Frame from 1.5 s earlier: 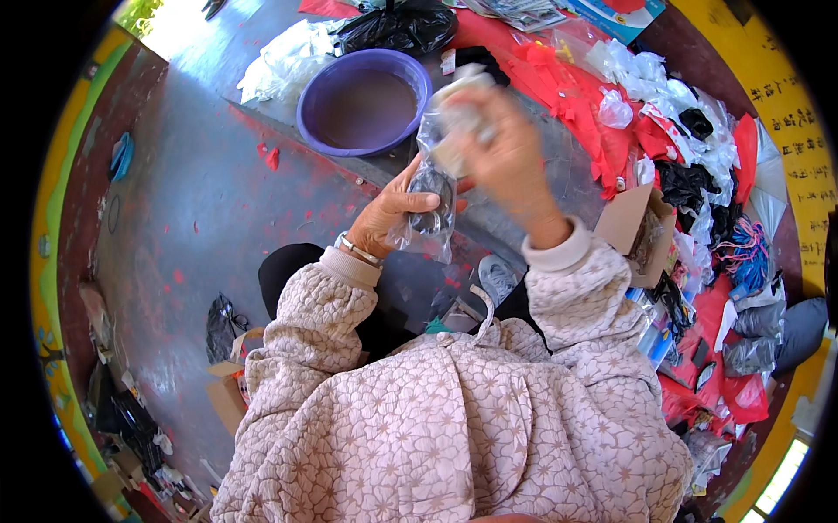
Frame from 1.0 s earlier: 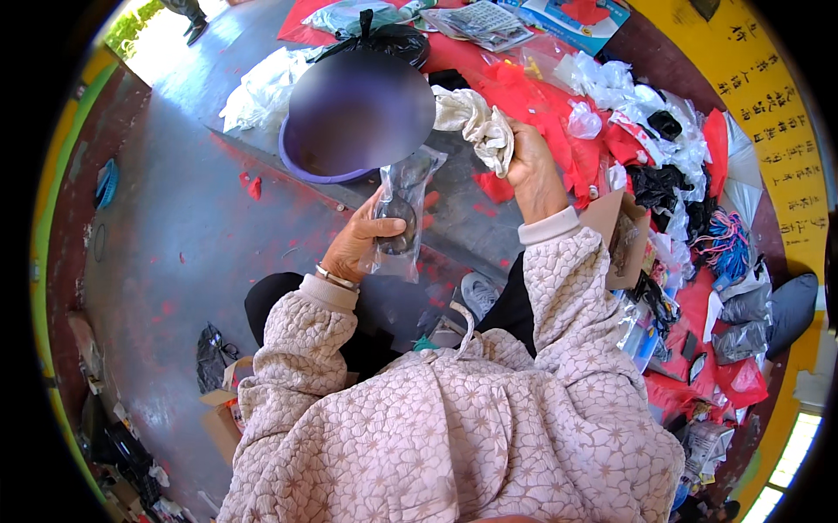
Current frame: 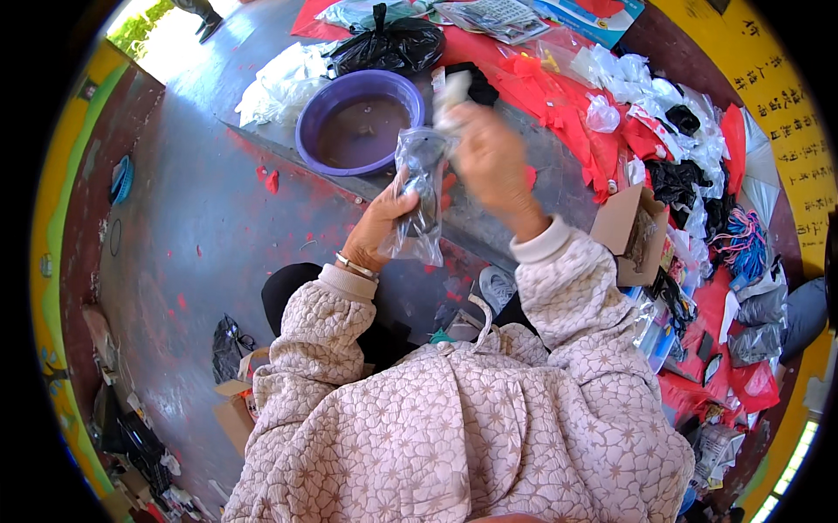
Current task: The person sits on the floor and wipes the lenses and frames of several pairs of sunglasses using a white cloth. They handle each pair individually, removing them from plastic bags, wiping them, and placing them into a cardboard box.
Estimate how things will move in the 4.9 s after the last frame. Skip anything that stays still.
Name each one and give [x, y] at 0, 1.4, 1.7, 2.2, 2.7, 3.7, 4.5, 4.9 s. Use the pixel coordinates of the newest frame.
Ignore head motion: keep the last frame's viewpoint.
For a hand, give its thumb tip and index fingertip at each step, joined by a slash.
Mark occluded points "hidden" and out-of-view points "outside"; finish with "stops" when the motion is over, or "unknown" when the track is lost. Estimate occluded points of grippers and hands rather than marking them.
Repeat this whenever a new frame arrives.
black sunglasses: [419, 183] [421, 180] [424, 201] [453, 156] [446, 179] [424, 214] [448, 157] [449, 119]
clear plastic bag: [418, 196] [420, 182] [420, 201] [410, 195] [411, 233] [424, 227] [409, 220] [399, 207]
white cloth: [450, 102] [477, 195] [489, 200] [509, 178] [494, 193] [458, 133] [500, 181] [485, 172]
left hand: [412, 191]/[427, 162] [407, 220]/[418, 171] [415, 229]/[436, 179] [393, 212]/[411, 175] [426, 214]/[435, 195] [435, 214]/[440, 211] [413, 196]/[428, 197] [398, 180]/[410, 171]
right hand: [467, 136]/[458, 119] [456, 149]/[461, 150] [459, 174]/[464, 163] [502, 126]/[503, 126] [474, 145]/[479, 144] [433, 158]/[430, 147] [484, 128]/[474, 135] [489, 119]/[478, 124]

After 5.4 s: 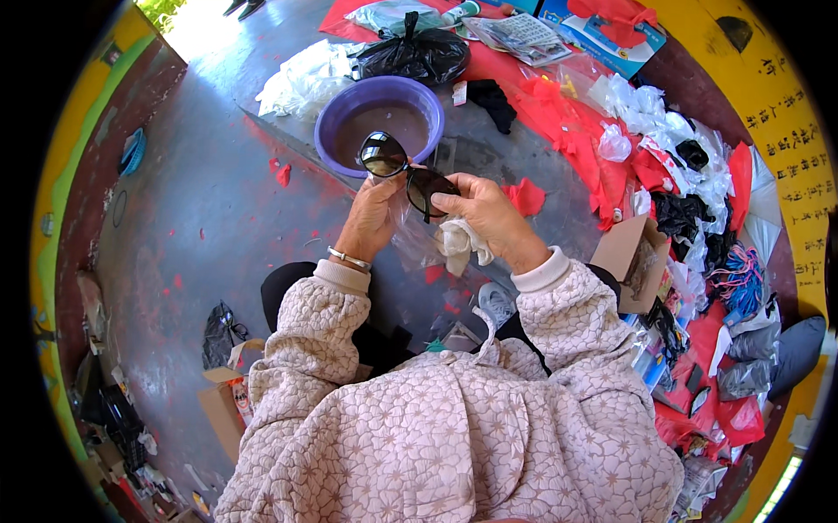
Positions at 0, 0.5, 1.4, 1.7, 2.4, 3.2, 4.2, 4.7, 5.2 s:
black sunglasses: [407, 170] [408, 176] [413, 209] [402, 185] [391, 156] [418, 140] [396, 168] [426, 147] [496, 126]
clear plastic bag: [410, 229] [409, 240] [407, 224] [410, 248] [401, 216] [400, 212] [406, 232] [393, 206] [407, 200]
white cloth: [460, 243] [462, 251] [511, 189] [487, 202] [470, 232] [460, 206] [476, 184] [461, 200] [534, 191]
left hand: [406, 172]/[411, 158] [397, 172]/[406, 168] [413, 203]/[428, 192] [392, 172]/[407, 170] [375, 155]/[385, 149] [392, 166]/[407, 149] [393, 163]/[410, 147] [377, 157]/[396, 147] [394, 180]/[408, 152]
right hand: [437, 194]/[432, 190] [430, 205]/[425, 208] [497, 137]/[502, 146] [481, 146]/[482, 156] [458, 171]/[451, 190] [451, 176]/[457, 149] [441, 207]/[425, 171] [454, 181]/[456, 146] [547, 126]/[531, 136]

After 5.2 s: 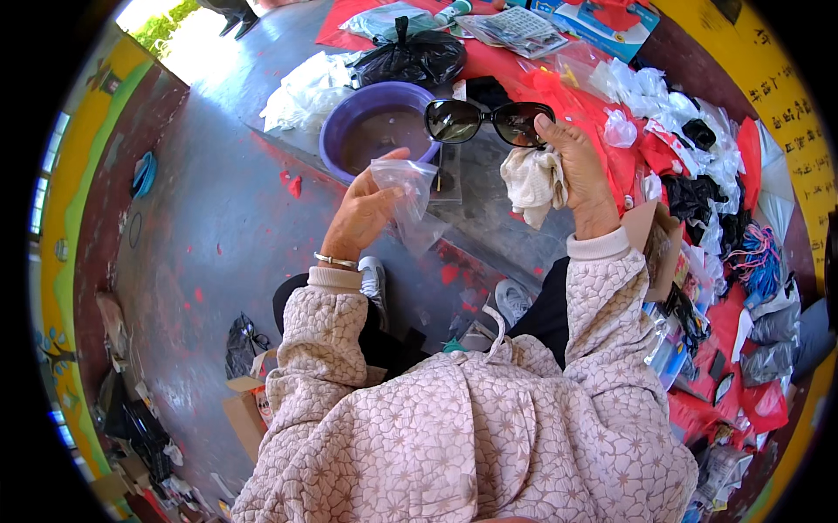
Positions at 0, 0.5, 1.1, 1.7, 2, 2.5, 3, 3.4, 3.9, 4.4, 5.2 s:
black sunglasses: [488, 122] [495, 116] [441, 227] [436, 233] [435, 222] [418, 227] [420, 224] [424, 219] [427, 209] [483, 123] [458, 177]
clear plastic bag: [410, 203] [400, 211] [417, 193] [425, 198] [419, 206] [421, 203] [417, 197] [419, 196] [418, 212] [438, 182] [431, 163]
white cloth: [533, 183] [538, 179] [515, 232] [512, 239] [509, 235] [492, 243] [491, 242] [492, 239] [491, 232] [529, 187] [516, 211]
left hand: [394, 185]/[407, 156] [398, 173]/[409, 154] [407, 167]/[410, 162] [419, 177]/[408, 177] [420, 185]/[410, 182] [429, 194]/[426, 195] [422, 187]/[423, 185] [422, 187]/[424, 184] [430, 193]/[429, 188] [402, 173]/[418, 172] [379, 159]/[385, 161]
right hand: [539, 117]/[525, 128] [547, 113]/[532, 123] [487, 195]/[470, 193] [478, 225]/[462, 212] [476, 214]/[460, 205] [456, 213]/[446, 212] [452, 212]/[443, 210] [453, 205]/[444, 202] [471, 177]/[459, 190] [538, 123]/[517, 131] [508, 150]/[493, 159]

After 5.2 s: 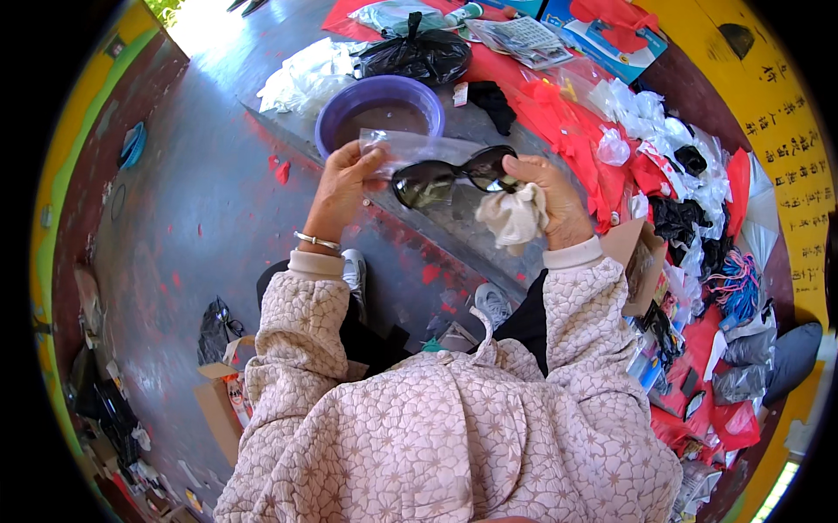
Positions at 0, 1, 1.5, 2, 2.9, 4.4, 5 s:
black sunglasses: [458, 177] [391, 210] [455, 151] [440, 159] [444, 155] [394, 167] [401, 154]
clear plastic bag: [432, 160] [371, 148] [331, 146] [334, 146] [334, 145] [350, 129] [392, 139]
white cloth: [512, 216] [458, 240] [497, 215] [487, 218] [489, 213] [440, 244] [451, 235]
left hand: [379, 151]/[384, 153] [361, 138]/[377, 121] [310, 135]/[330, 122] [318, 133]/[339, 119] [335, 130]/[350, 117] [375, 137]/[368, 108] [424, 168]/[433, 144]
right hand: [511, 155]/[495, 162] [445, 187]/[420, 185] [509, 152]/[489, 160] [492, 155]/[473, 163] [496, 151]/[480, 161] [429, 188]/[417, 192] [433, 177]/[425, 175]

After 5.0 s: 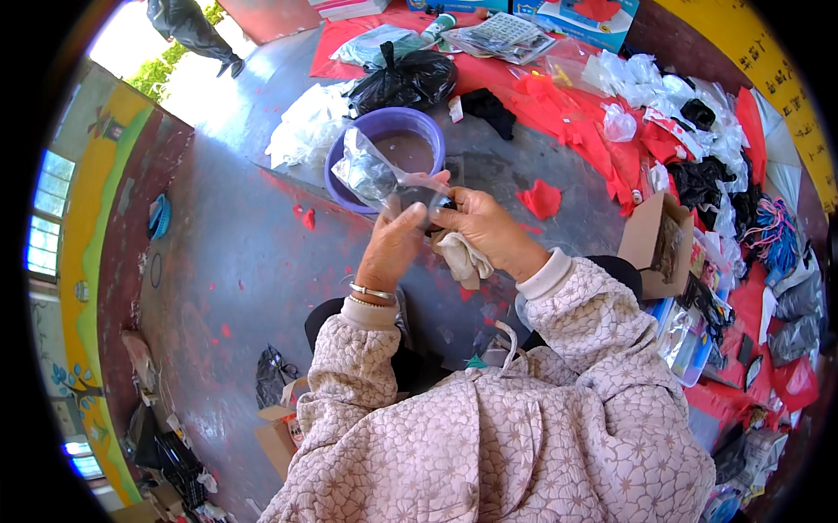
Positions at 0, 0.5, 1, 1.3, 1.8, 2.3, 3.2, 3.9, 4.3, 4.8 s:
black sunglasses: [397, 192] [402, 196] [399, 199] [392, 198] [404, 185] [429, 189] [435, 208] [448, 258] [428, 246] [422, 243]
clear plastic bag: [384, 180] [401, 193] [402, 200] [392, 201] [411, 184] [434, 187] [440, 200] [452, 246] [431, 231] [425, 227]
white cloth: [462, 258] [469, 250] [466, 241] [465, 244] [484, 225] [514, 215] [527, 211] [511, 239] [526, 160] [507, 169]
left hand: [419, 202]/[426, 174] [434, 206]/[454, 202] [400, 190]/[411, 172] [388, 190]/[395, 174] [357, 193]/[383, 162] [376, 194]/[391, 185] [364, 199]/[389, 197] [448, 267]/[461, 253] [438, 229]/[446, 221] [429, 226]/[437, 207]
right hand: [432, 207]/[426, 206] [438, 205]/[441, 182] [440, 195]/[432, 188] [441, 186]/[431, 203] [466, 183]/[468, 187] [496, 169]/[500, 172] [499, 177]/[503, 179] [479, 205]/[480, 208] [518, 122]/[516, 123] [501, 135]/[501, 136]

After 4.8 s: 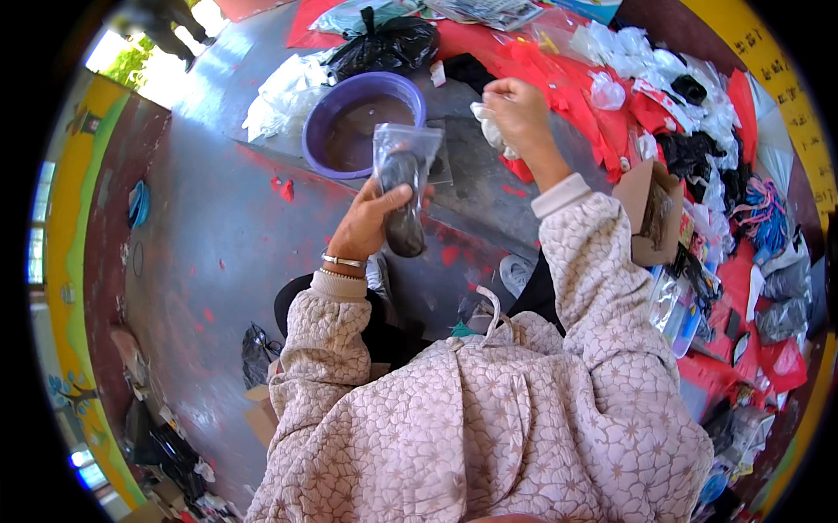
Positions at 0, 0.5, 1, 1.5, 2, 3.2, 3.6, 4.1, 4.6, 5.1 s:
black sunglasses: [402, 204] [378, 181] [379, 174] [361, 168] [369, 169] [405, 194] [441, 160] [449, 133] [389, 154] [378, 156]
clear plastic bag: [405, 187] [367, 167] [370, 159] [354, 155] [357, 155] [409, 180] [447, 149] [452, 128] [387, 167] [374, 169]
white cloth: [491, 128] [449, 229] [466, 172] [482, 177] [459, 213] [474, 177] [494, 159] [501, 147] [430, 148] hidden
left hand: [409, 185]/[418, 166] [357, 156]/[378, 146] [377, 158]/[386, 143] [343, 158]/[358, 130] [350, 159]/[359, 133] [409, 178]/[424, 161] [390, 171]/[419, 180] [369, 163]/[391, 163] [351, 147]/[415, 136] [357, 157]/[396, 137]
right hand: [485, 93]/[485, 95] [398, 201]/[410, 205] [439, 125]/[446, 137] [445, 125]/[459, 143] [421, 178]/[431, 185] [444, 117]/[441, 133] [476, 110]/[477, 112] [498, 98]/[498, 100] [415, 195]/[403, 181] [412, 224]/[391, 202]

